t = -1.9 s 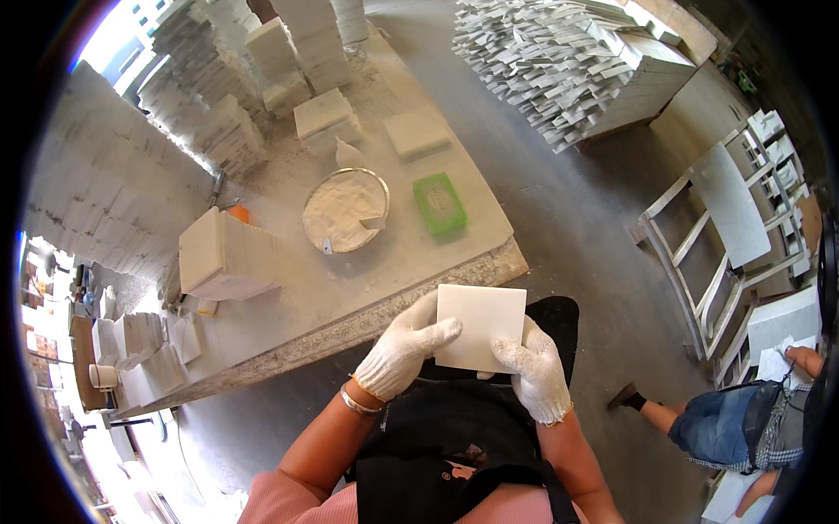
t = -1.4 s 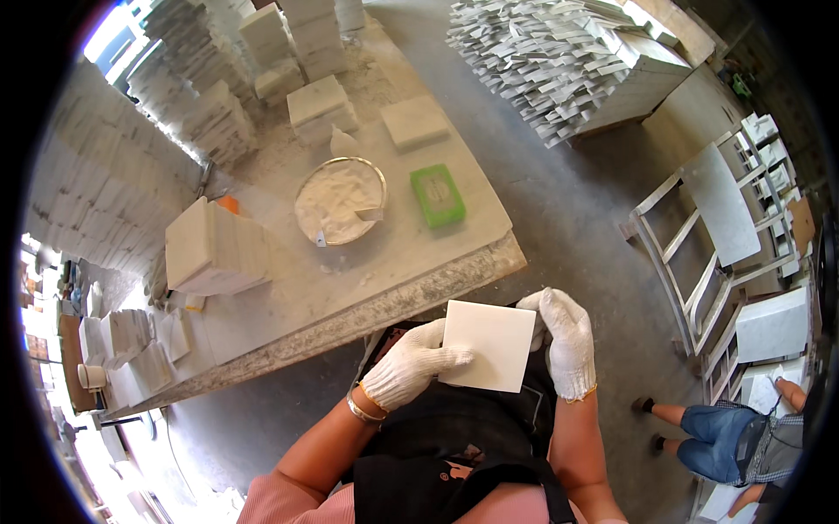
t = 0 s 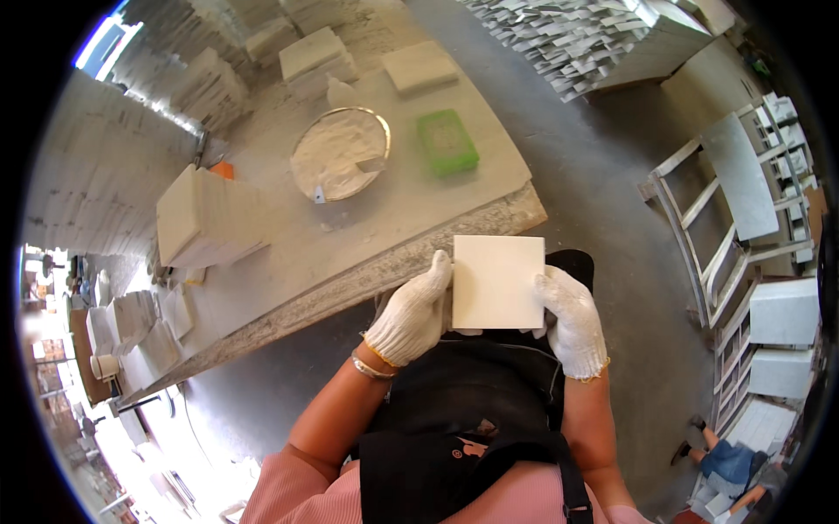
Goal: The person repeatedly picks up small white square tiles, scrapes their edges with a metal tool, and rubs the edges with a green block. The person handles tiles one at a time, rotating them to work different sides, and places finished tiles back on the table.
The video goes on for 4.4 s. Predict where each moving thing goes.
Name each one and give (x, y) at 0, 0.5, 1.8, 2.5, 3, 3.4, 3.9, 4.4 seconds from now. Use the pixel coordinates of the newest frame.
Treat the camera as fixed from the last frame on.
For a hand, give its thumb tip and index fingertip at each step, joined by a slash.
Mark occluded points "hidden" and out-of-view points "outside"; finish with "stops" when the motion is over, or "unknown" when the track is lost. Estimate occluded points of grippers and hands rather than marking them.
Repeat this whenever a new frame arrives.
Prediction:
white square tile: (498, 282) (509, 279) (495, 317) (492, 312) (484, 304) (468, 300) (446, 303) (429, 296)
left hand: (444, 256)/(480, 266) (457, 259)/(493, 266) (463, 313)/(483, 295) (469, 316)/(480, 298) (453, 302)/(471, 283) (440, 297)/(462, 279) (420, 303)/(445, 279) (382, 289)/(420, 276)
right hand: (542, 275)/(521, 276) (551, 278)/(531, 277) (569, 259)/(543, 265) (539, 272)/(523, 266) (515, 297)/(510, 277) (493, 301)/(498, 279) (467, 286)/(463, 271) (453, 272)/(447, 260)

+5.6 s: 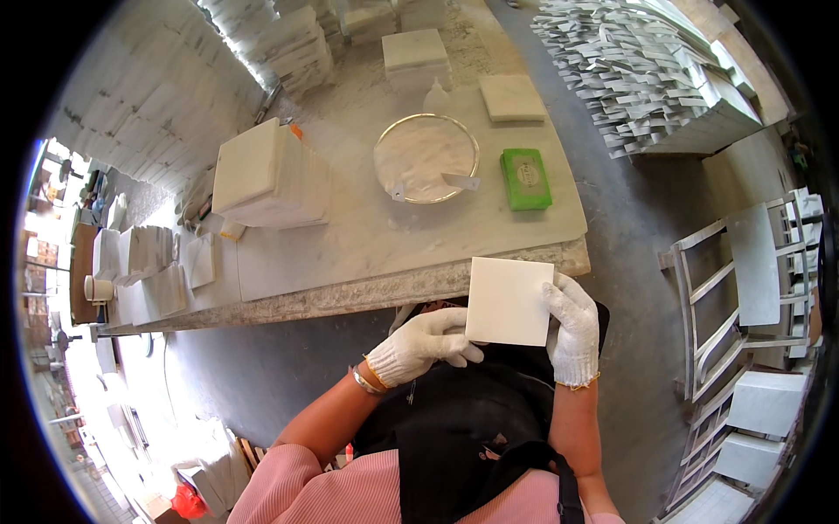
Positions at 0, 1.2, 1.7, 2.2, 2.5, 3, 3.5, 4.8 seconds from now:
white square tile: (510, 301) (504, 72) (494, 96) (512, 93) stops
white square tile with dark spot: (246, 165) (246, 165) (246, 165) (246, 165) (250, 161) (255, 156) (435, 202) (525, 327)
left hand: (468, 340)/(485, 324) (491, 62)/(488, 70) (476, 86)/(475, 94) (486, 83)/(463, 73) (314, 106)/(289, 74) (275, 170)/(233, 139) (442, 251)/(378, 141) (503, 336)/(508, 309)
right hand: (549, 288)/(534, 273) (509, 263)/(492, 268) (503, 268)/(487, 273) (500, 268)/(484, 271) (504, 262)/(487, 266) (506, 259)/(490, 261) (530, 262)/(502, 250) (560, 323)/(545, 311)

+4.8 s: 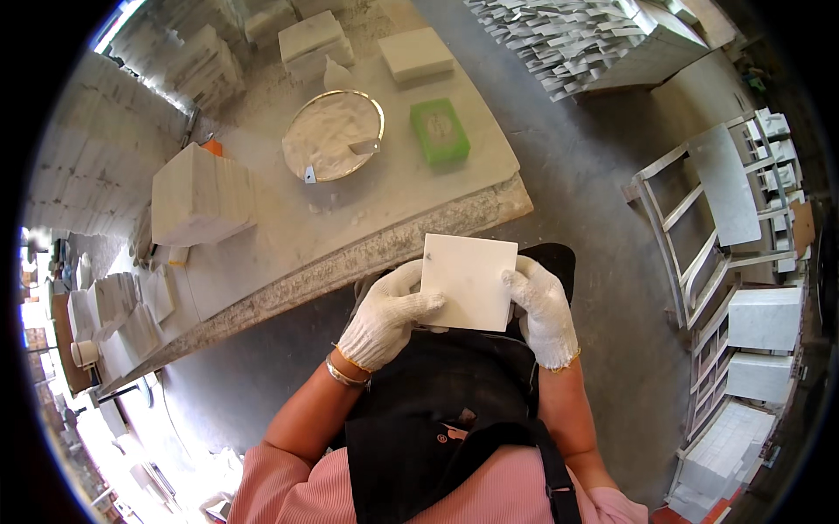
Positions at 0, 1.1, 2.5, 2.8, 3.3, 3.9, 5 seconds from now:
white square tile with dark spot: (468, 282) (496, 285) (472, 266) (469, 269) (473, 269) (470, 260) (411, 220)
green sanding block: (439, 132) (439, 132) (439, 132) (439, 132) (439, 132) (439, 132) (458, 121)
left hand: (443, 296)/(451, 268) (429, 243)/(470, 262) (438, 263)/(452, 251) (434, 262)/(449, 252) (436, 262)/(456, 256) (441, 267)/(459, 256) (407, 244)/(412, 220)
right hand: (508, 271)/(492, 261) (525, 295)/(514, 272) (554, 270)/(535, 275) (564, 267)/(535, 272) (552, 271)/(516, 264) (495, 292)/(489, 268) (459, 139)/(465, 103)

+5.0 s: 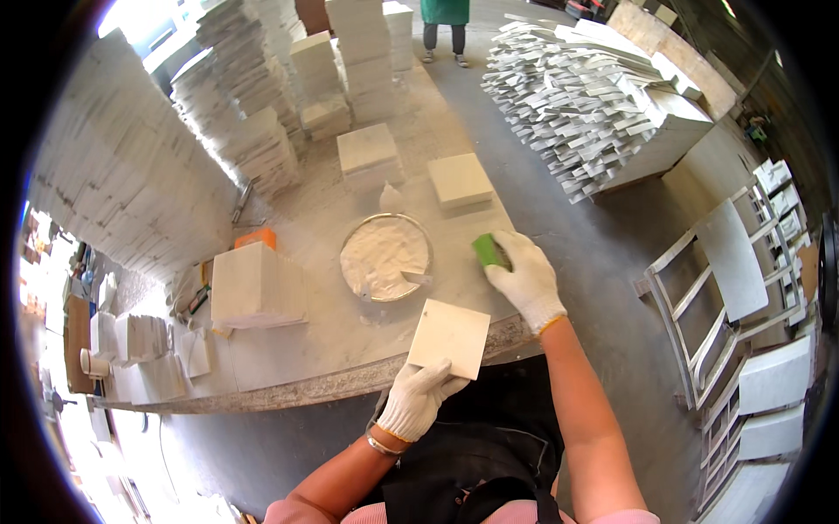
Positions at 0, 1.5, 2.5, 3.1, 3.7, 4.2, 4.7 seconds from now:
white square tile with dark spot: (448, 339) (517, 283) stops
green sanding block: (493, 254) (564, 298) (549, 299) (549, 296) (546, 255) (546, 254) (548, 260)
left hand: (445, 361)/(447, 337) (519, 313)/(519, 260) stops
right hand: (492, 267)/(499, 233) (570, 302)/(567, 278) (542, 318)/(558, 283) (541, 312)/(558, 279) (542, 267)/(556, 239) (541, 265)/(555, 239) (543, 272)/(556, 246)

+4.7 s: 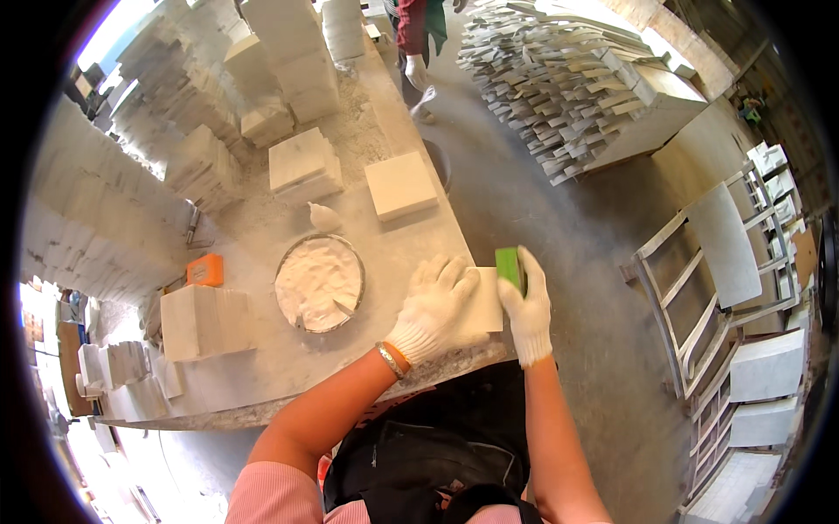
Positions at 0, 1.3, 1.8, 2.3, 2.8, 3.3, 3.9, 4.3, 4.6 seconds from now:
white square tile with dark spot: (471, 300) (412, 383) (420, 395) (378, 382) (325, 355) (322, 347) stops
green sanding block: (510, 271) (405, 329) stops
flat metal scraper blade: (343, 308) (343, 308) (343, 308) (343, 308) (341, 306) (350, 297) (350, 290) (341, 291) (337, 293)
left hand: (479, 330)/(473, 273) (431, 416)/(389, 352) (399, 403)/(417, 371) (361, 390)/(372, 360) (307, 362)/(319, 337) (308, 355)/(316, 334) (310, 347)/(320, 333) stops
right hand: (504, 285)/(522, 253) (422, 385)/(421, 353) (439, 379)/(440, 349) (433, 305)/(435, 291) (354, 313)/(365, 292) (371, 298)/(368, 288) (365, 285)/(365, 279) (360, 289)/(360, 282) (358, 293)/(354, 286)

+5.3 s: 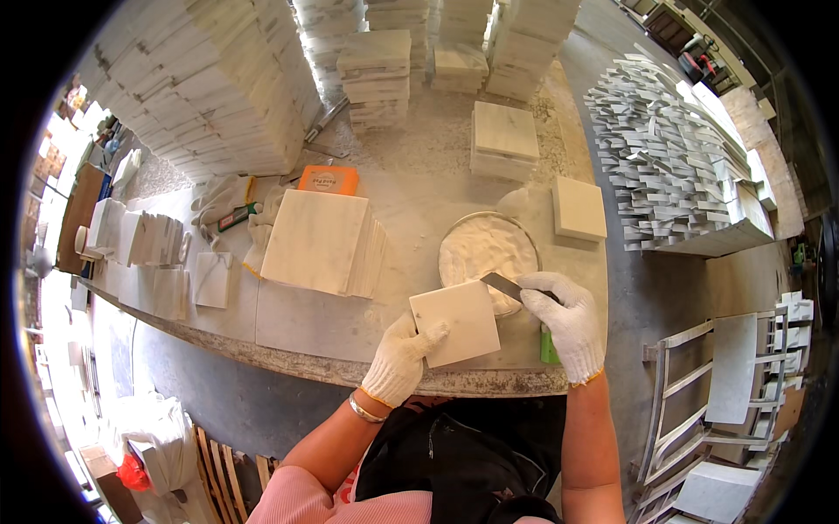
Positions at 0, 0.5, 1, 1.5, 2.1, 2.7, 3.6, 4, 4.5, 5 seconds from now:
flat metal scraper blade: (507, 287) (518, 284) (514, 286) (512, 287) (509, 289) (521, 281) stops
small translucent squeeze bottle: (514, 202) (514, 202) (514, 202) (514, 202) (514, 202) (514, 202) (563, 250) (539, 304) stops
right hand: (529, 294)/(523, 284) (539, 290)/(534, 282) (534, 292)/(525, 285) (530, 299)/(528, 285) (531, 301)/(527, 288) (534, 276)/(538, 266) (559, 260)/(558, 241) (535, 316)/(537, 291) stops

